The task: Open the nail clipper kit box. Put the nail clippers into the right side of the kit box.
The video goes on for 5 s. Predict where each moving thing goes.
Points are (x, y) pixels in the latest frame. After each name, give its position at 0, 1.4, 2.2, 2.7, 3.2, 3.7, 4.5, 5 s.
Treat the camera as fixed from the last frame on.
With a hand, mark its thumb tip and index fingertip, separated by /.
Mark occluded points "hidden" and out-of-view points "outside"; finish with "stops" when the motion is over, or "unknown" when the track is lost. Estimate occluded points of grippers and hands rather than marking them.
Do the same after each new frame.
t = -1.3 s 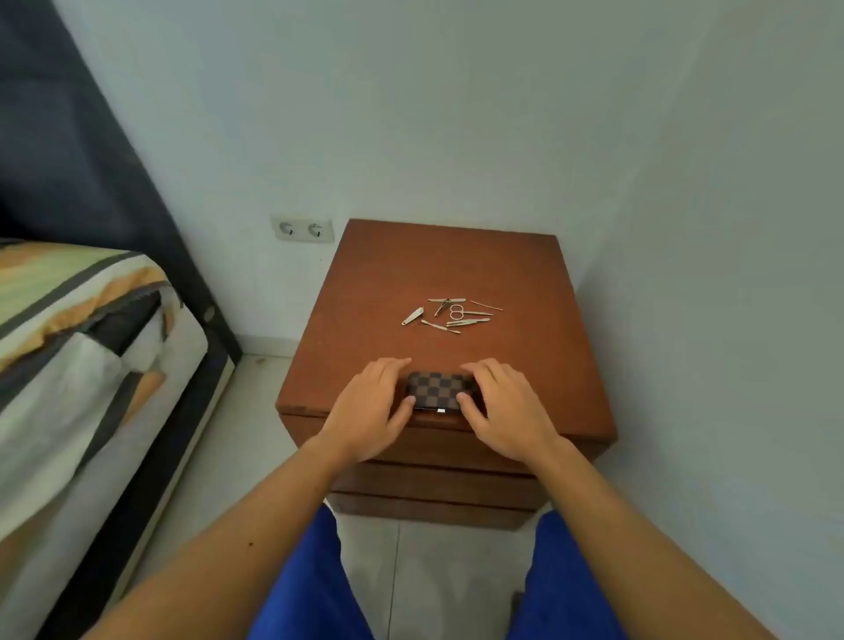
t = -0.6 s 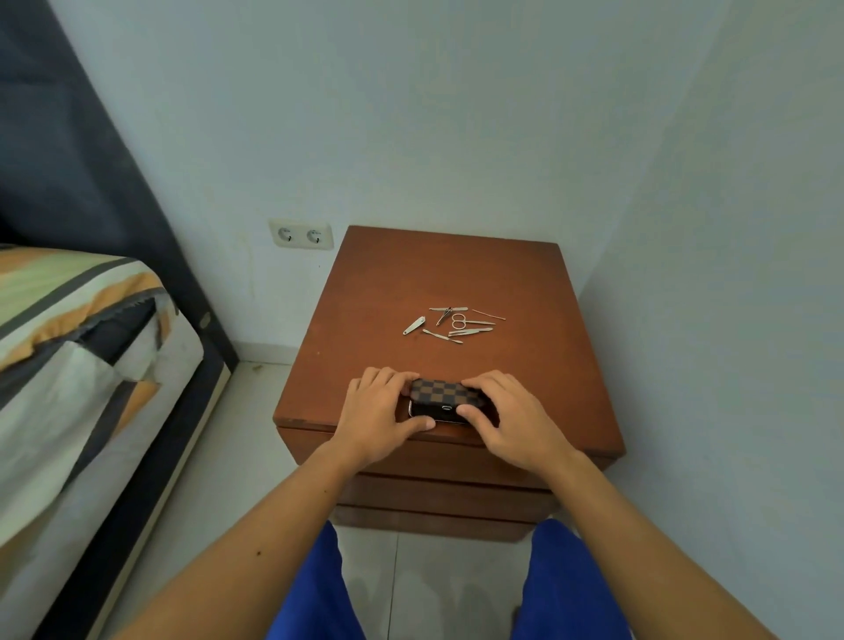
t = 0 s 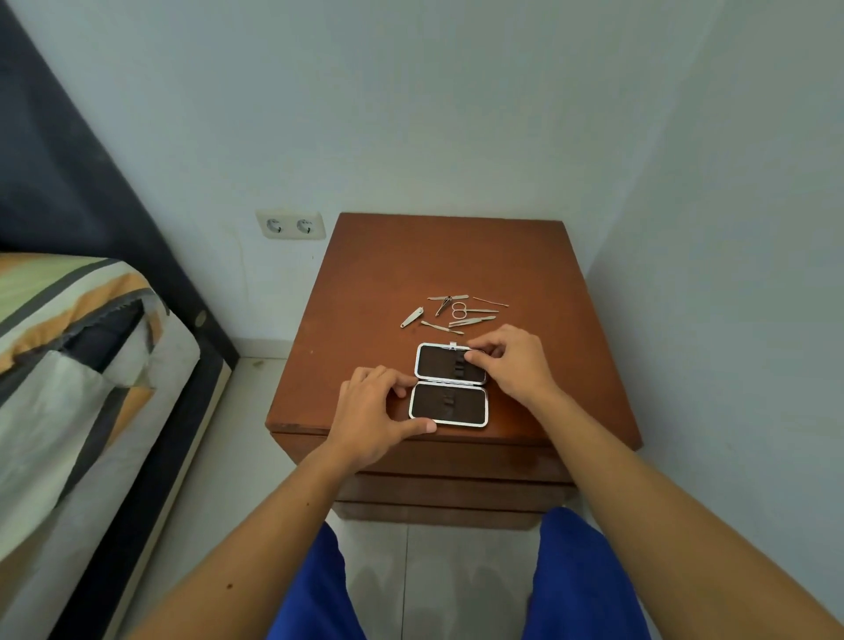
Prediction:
checkered manicure kit case: (450, 384) (449, 383) (459, 388) (462, 396) stops
straight-edge nail clipper: (443, 306) (454, 297) (499, 375) (509, 408) (492, 376) (478, 384) (478, 401) (478, 401)
left hand: (434, 422)/(415, 382) (435, 417)/(422, 359) (418, 394)/(412, 373) (415, 378)/(418, 366) (444, 438)/(420, 364) stops
right hand: (469, 355)/(469, 344) (461, 302)/(458, 298) (503, 388)/(506, 380) (505, 417)/(513, 412) (499, 379)/(497, 361) (476, 372)/(478, 363) (478, 419)/(473, 386) (426, 317)/(424, 312)

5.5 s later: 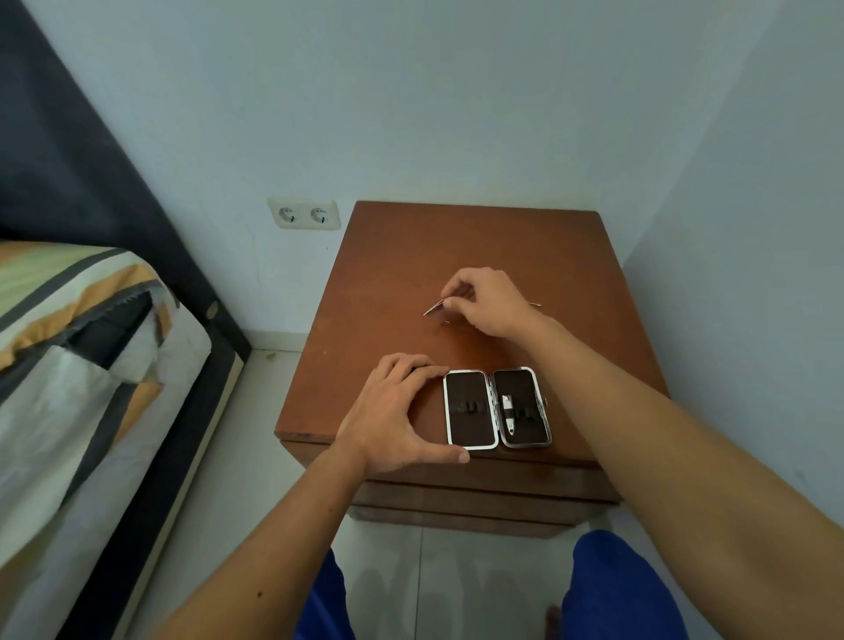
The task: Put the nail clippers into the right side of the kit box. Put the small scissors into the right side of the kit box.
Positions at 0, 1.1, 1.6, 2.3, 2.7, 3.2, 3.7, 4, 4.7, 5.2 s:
slanted nail clipper: (437, 307) (534, 394) (528, 413) stops
small scissors: (498, 311) (498, 311) (498, 311) (498, 311) (498, 311) (497, 310) (512, 298) (514, 336) (515, 370) (515, 375)
right hand: (447, 303)/(445, 300) (528, 380)/(523, 372) (524, 402)/(524, 391) (534, 432)/(521, 395) (517, 328)/(510, 326) (505, 308)/(504, 309) (515, 307)/(515, 307) (515, 348)/(515, 303) (513, 381)/(508, 349) (515, 382)/(507, 354)

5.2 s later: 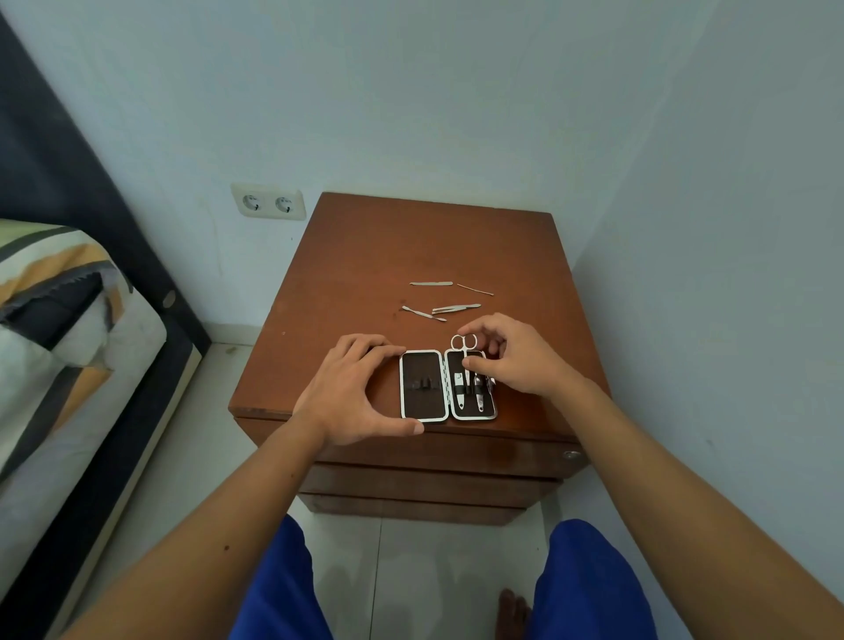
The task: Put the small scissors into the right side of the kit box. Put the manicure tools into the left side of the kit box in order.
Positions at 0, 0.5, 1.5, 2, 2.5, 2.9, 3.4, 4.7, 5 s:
small scissors: (466, 355) (470, 348) (467, 379) stops
metal tweezers: (456, 309) (456, 309) (456, 309) (456, 309) (456, 309) (452, 309) (453, 317) (429, 349) (424, 350)
right hand: (466, 362)/(459, 336) (468, 343)/(467, 330) (467, 405)/(461, 353) (467, 400)/(458, 349) (465, 345)/(465, 330) (454, 305)/(447, 300) (450, 320)/(443, 313) (422, 363)/(428, 328) (416, 360)/(434, 329)

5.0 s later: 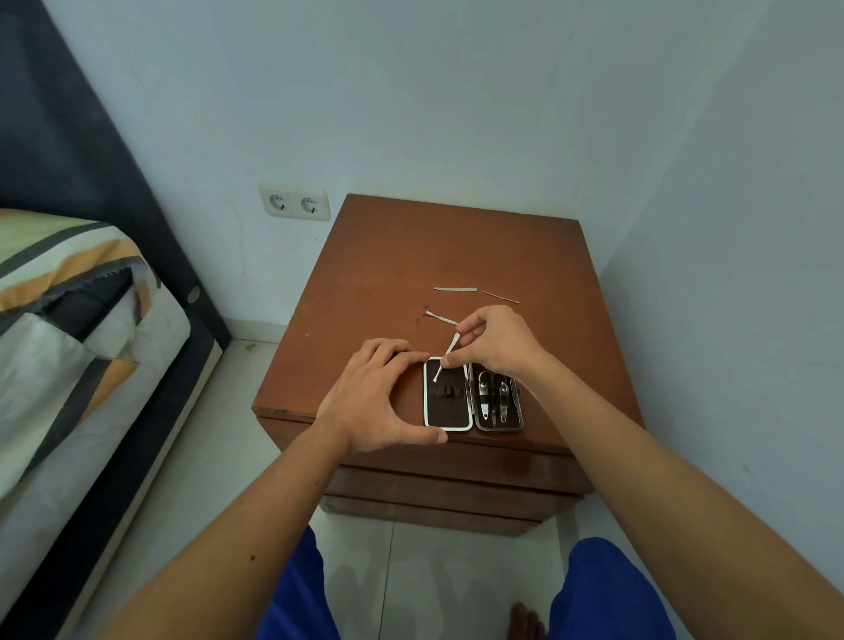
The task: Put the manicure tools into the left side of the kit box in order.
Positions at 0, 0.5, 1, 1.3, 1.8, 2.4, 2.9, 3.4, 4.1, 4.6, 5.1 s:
metal tweezers: (447, 356) (444, 354) (450, 359) (449, 385) stops
metal cuticle pusher: (444, 319) (444, 319) (444, 319) (444, 319) (444, 319) (447, 318) (445, 320) (461, 308) (440, 363) (435, 370) (432, 381)
right hand: (439, 367)/(458, 336) (443, 368)/(450, 333) (452, 365)/(453, 337) (451, 382)/(449, 356) (445, 413)/(446, 358) (467, 322)/(465, 323) (463, 326)/(464, 328) (481, 300)/(476, 296) (446, 342)/(449, 336) (437, 362)/(434, 348) (430, 394)/(433, 363)

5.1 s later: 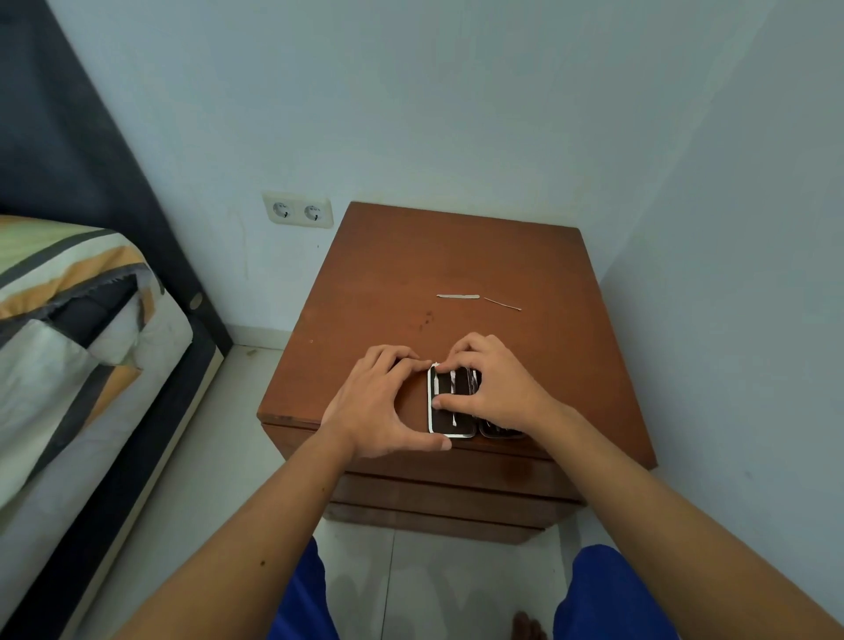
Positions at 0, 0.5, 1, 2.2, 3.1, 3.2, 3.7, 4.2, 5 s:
flat metal nail file: (459, 296) (459, 296) (459, 296) (452, 301) (482, 340) (484, 350) (468, 372) (463, 380) (464, 391)
right hand: (434, 401)/(436, 370) (437, 406)/(433, 370) (435, 419)/(436, 394) (467, 300)/(467, 306) (497, 327)/(487, 325) (495, 336)/(486, 330) (472, 346)/(468, 344) (461, 374)/(458, 352) (460, 411)/(460, 371)

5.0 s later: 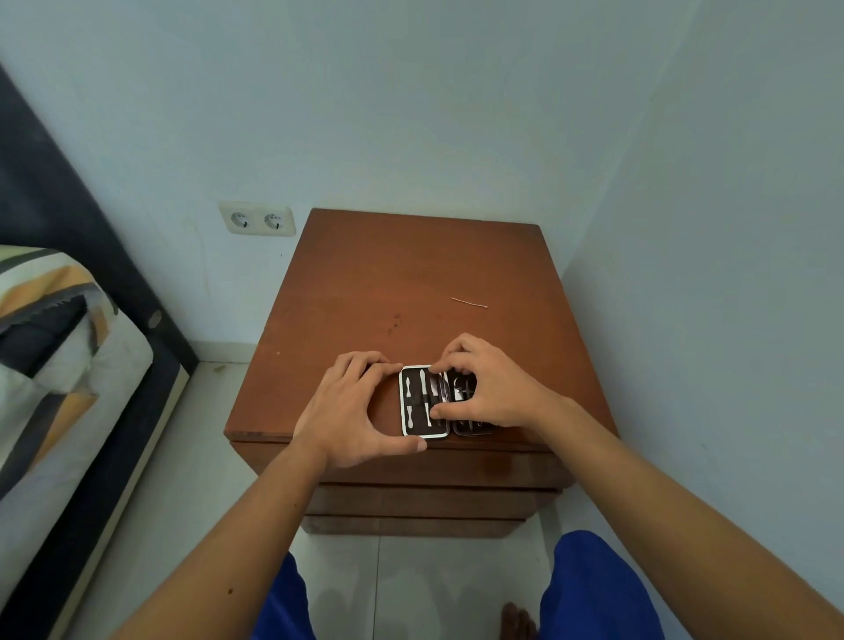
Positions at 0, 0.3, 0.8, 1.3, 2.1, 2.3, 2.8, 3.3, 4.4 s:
thin metal ear pick: (470, 302) (470, 302) (470, 303) (455, 315) (430, 316) (423, 334) (414, 364) (419, 378) (418, 397)
right hand: (432, 411)/(431, 372) (482, 313)/(481, 308) (484, 306)/(485, 311) (471, 322)/(455, 315) (429, 336)/(425, 293) (422, 347)/(416, 315) (413, 371)/(411, 349) (416, 382)/(415, 353) (414, 419)/(413, 379)

